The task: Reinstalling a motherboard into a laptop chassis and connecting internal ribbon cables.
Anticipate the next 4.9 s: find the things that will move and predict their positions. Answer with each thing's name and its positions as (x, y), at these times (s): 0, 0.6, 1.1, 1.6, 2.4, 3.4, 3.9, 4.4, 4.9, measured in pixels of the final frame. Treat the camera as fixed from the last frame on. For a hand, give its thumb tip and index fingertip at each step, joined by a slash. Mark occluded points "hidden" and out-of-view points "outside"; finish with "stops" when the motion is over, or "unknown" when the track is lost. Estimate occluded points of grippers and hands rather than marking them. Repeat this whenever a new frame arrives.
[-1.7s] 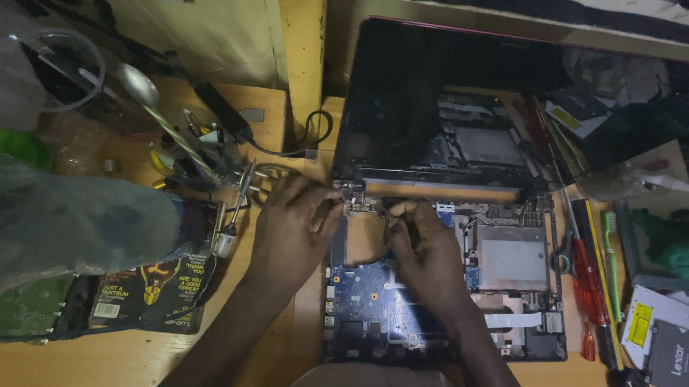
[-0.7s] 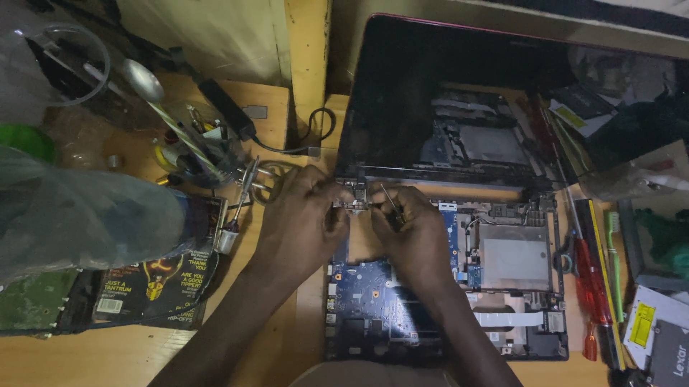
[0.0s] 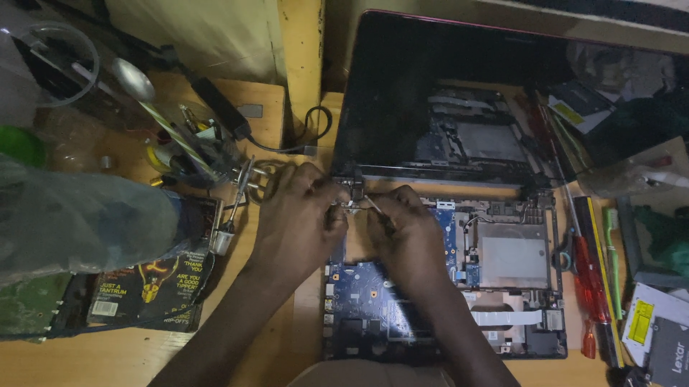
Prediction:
thin metal tweezers: (381, 213) (378, 216) (378, 213) (372, 211) (360, 199) stops
small silver power jack connector: (352, 203) (346, 203) (348, 203) (341, 201) (337, 195) stops
left hand: (339, 216)/(341, 200) (332, 205)/(339, 192) (338, 199)/(345, 189) (322, 198)/(336, 191) (328, 196)/(335, 185) (333, 200)/(331, 188) (324, 194)/(327, 192) (331, 190)/(326, 182) (323, 185)/(326, 182)
right hand: (371, 211)/(366, 208) (369, 215)/(361, 208) (369, 214)/(360, 202) (356, 203)/(352, 197) (344, 201)/(350, 192) stops

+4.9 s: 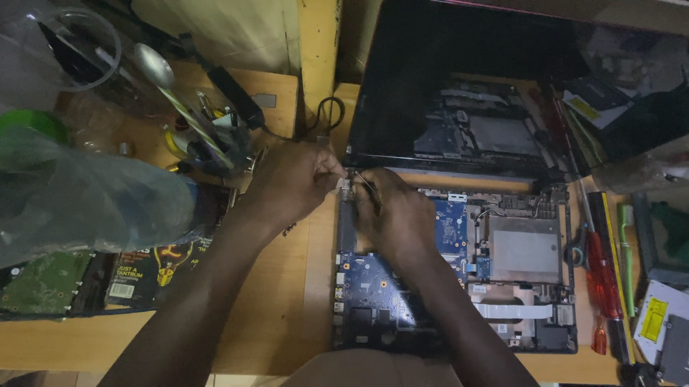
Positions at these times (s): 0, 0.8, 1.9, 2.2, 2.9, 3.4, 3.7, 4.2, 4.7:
left hand: (336, 173)/(339, 170) (340, 175)/(338, 169) (340, 180)/(341, 168) (341, 179)/(343, 171) (336, 184)/(345, 182) (338, 182)/(343, 176) (338, 184)/(341, 173) (342, 179)/(341, 168) (340, 180)/(340, 174)
right hand: (354, 188)/(361, 185) (359, 189)/(362, 182) (358, 187)/(363, 184) (359, 188)/(362, 182) (359, 190)/(360, 182) (353, 185)/(362, 186) (354, 186)/(362, 186) (361, 218)/(365, 182) (358, 189)/(362, 183)

